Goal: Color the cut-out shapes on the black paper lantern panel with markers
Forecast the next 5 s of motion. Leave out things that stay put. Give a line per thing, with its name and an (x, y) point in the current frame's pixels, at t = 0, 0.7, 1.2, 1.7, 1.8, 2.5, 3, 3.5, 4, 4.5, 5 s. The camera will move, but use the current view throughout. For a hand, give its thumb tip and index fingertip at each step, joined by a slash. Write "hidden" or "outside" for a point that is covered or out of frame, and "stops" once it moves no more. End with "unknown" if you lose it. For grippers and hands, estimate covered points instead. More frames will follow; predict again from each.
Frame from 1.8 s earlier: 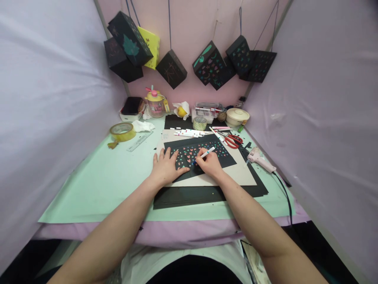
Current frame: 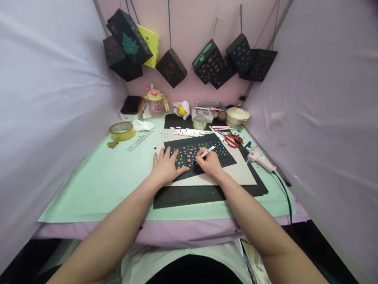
white marker with blue tip: (205, 154) (205, 153) (205, 153) (205, 153) (205, 153) (206, 153) (213, 151) (212, 150) (202, 156) stops
right hand: (199, 157)/(198, 160) (199, 158)/(199, 160) (199, 157)/(199, 160) (199, 157)/(199, 160) (198, 157)/(198, 160) (200, 157)/(199, 159) (204, 152)/(205, 156) (204, 149)/(205, 156) (196, 159)/(197, 163) stops

